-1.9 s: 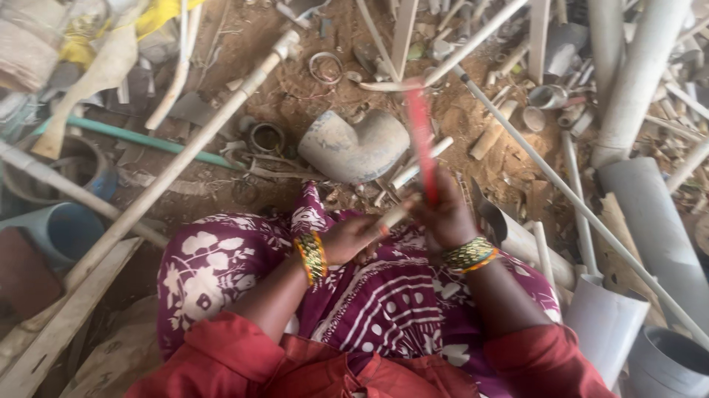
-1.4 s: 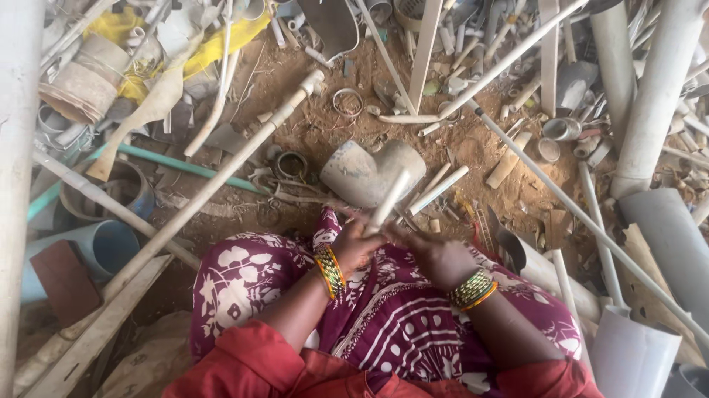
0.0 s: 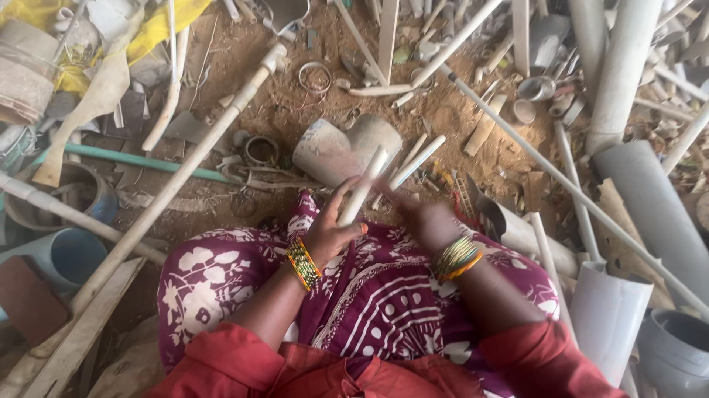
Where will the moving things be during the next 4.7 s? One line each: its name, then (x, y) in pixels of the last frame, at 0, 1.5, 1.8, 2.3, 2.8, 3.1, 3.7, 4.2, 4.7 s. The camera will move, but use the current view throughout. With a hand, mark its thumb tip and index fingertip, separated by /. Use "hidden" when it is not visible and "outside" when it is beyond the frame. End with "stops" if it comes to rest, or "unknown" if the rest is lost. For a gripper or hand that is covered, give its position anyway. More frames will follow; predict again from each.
short white pipe piece: (362, 188) (339, 198) (326, 195) (338, 217) (349, 180) (354, 179) (360, 189) (360, 198) (364, 202)
red flat metal blade: (371, 182) (433, 156) (389, 169) (437, 135) (370, 174) (374, 207) (362, 216) (381, 173) (354, 198)
left hand: (365, 233)/(357, 184) (334, 204)/(333, 187) (331, 203)/(329, 186) (342, 207)/(343, 199) (355, 211)/(350, 181) (355, 214)/(357, 195) (356, 219)/(359, 196) (356, 223)/(368, 199) (355, 225)/(363, 214)
right hand: (410, 216)/(387, 191) (434, 191)/(437, 167) (419, 197)/(411, 179) (449, 188)/(456, 159) (405, 205)/(386, 180) (402, 217)/(370, 194) (392, 236)/(362, 202) (391, 201)/(379, 175) (383, 230)/(371, 205)

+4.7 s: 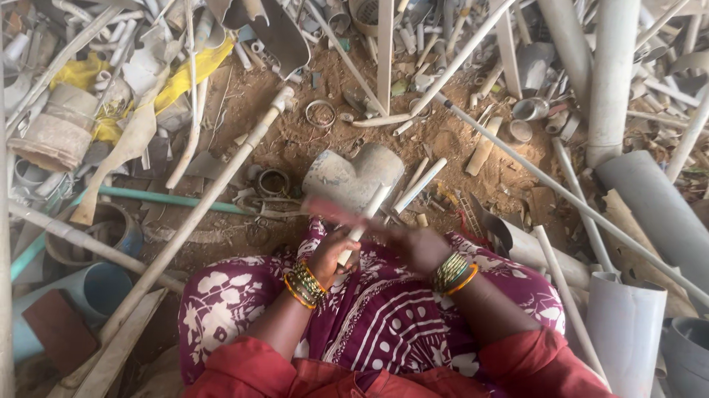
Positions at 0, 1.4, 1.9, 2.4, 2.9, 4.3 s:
short white pipe piece: (363, 223) (378, 209) (371, 203) (372, 201) (369, 202) (385, 208)
red flat metal blade: (352, 219) (406, 170) (360, 210) (382, 205) (396, 165) (378, 207)
left hand: (355, 245)/(363, 234) (357, 232)/(370, 228) (356, 231)/(364, 219) (348, 223)/(365, 230) (344, 222)/(360, 233) (359, 234)/(371, 226)
right hand: (383, 249)/(369, 225) (414, 203)/(415, 173) (394, 226)/(377, 199) (406, 227)/(381, 200) (403, 198)/(403, 171) (407, 234)/(381, 202)

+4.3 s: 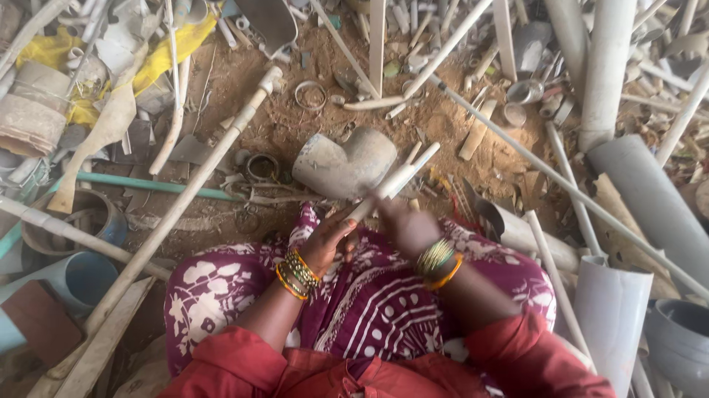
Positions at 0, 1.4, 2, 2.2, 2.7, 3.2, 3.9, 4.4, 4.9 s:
short white pipe piece: (379, 196) (356, 191) (361, 185) (362, 191) (358, 188) (356, 198) (331, 212) (342, 189) (349, 197)
red flat metal blade: (371, 195) (381, 171) (371, 185) (369, 183) (337, 204) (382, 162) (367, 170) (336, 202) (385, 149)
left hand: (352, 222)/(364, 215) (333, 214)/(352, 194) (345, 219)/(351, 195) (344, 221)/(353, 196) (332, 210)/(341, 221) (335, 215)/(351, 216) (345, 220)/(351, 205) (345, 211)/(351, 202) (349, 219)/(352, 194)
right hand: (401, 222)/(375, 190) (401, 203)/(383, 167) (385, 206)/(373, 193) (401, 220)/(381, 191) (371, 225)/(350, 202) (401, 199)/(394, 160) (371, 210)/(376, 183) (361, 225)/(349, 198) (400, 186)/(397, 156)

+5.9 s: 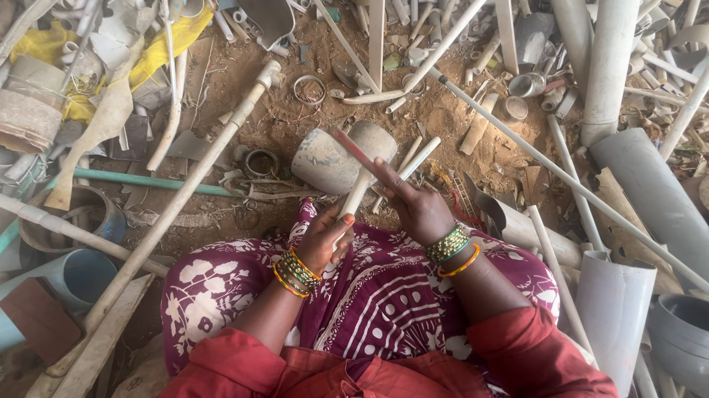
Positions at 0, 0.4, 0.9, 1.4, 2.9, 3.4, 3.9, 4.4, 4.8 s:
short white pipe piece: (354, 201) (360, 200) (360, 202) (364, 197) (360, 196) (352, 200) (342, 193) (340, 191) (346, 191)
red flat metal blade: (369, 164) (378, 154) (378, 156) (380, 153) (376, 155) (341, 199) (365, 160) (368, 198) (376, 159)
left hand: (352, 217)/(359, 193) (353, 217)/(365, 201) (355, 219)/(365, 202) (355, 220)/(361, 199) (355, 217)/(352, 207) (352, 214)/(344, 199) (341, 212)/(333, 198) (337, 210)/(328, 197) (346, 211)/(338, 204)
right hand: (389, 192)/(385, 162) (391, 189)/(387, 160) (394, 188)/(388, 158) (394, 190)/(383, 164) (395, 192)/(394, 159) (374, 217)/(361, 183) (388, 202)/(368, 169) (399, 198)/(378, 164) (392, 194)/(374, 165)

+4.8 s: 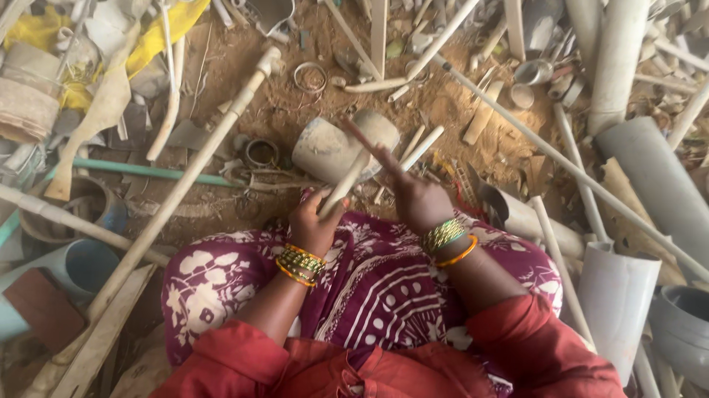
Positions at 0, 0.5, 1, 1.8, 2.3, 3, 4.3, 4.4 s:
short white pipe piece: (345, 185) (350, 191) (349, 190) (356, 200) (344, 196) (347, 201) hidden hidden
red flat metal blade: (374, 153) (379, 153) (366, 152) (338, 196) (372, 166) (331, 180) hidden hidden
left hand: (344, 205)/(336, 198) (350, 212)/(350, 204) (352, 217)/(350, 196) (355, 220)/(353, 214) (349, 222)/(338, 192) (341, 208)/(346, 192) (354, 241)/(361, 221) (354, 246)/(360, 226)
right hand: (390, 188)/(372, 159) (403, 180)/(391, 150) (387, 189)/(369, 162) (376, 208)/(353, 186) (391, 199)/(377, 171) (366, 207)/(358, 173) (661, 243)/(662, 231) outside

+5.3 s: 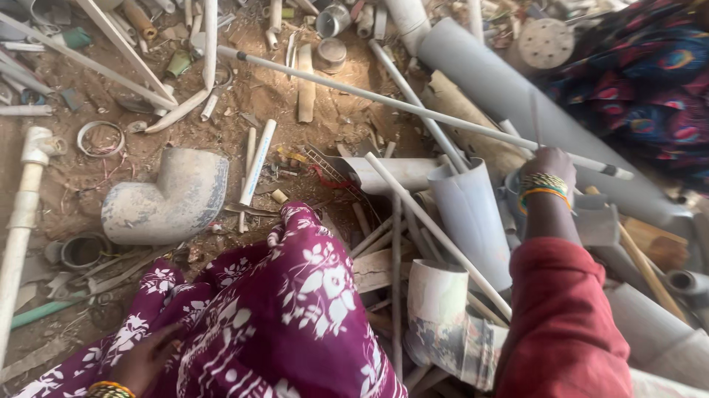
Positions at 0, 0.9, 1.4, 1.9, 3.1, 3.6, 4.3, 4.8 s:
red flat metal blade: (536, 127) (476, 125) (503, 122) (553, 135) (208, 211) (269, 348) (298, 352) (298, 352)
long thin pipe with black tape: (421, 111) (377, 110) (370, 108) (388, 131) hidden outside (153, 249) (160, 276)
left hand: (179, 344)/(182, 324) (183, 365)/(184, 348) (186, 367)/(189, 348) (190, 355)/(195, 333) unknown
right hand: (535, 160)/(536, 156) (481, 149)/(483, 133) (496, 157)/(497, 146) (563, 174)/(565, 169) (198, 203)/(191, 186) outside/(251, 379) (219, 347)/(209, 352) (125, 342)/(97, 333)

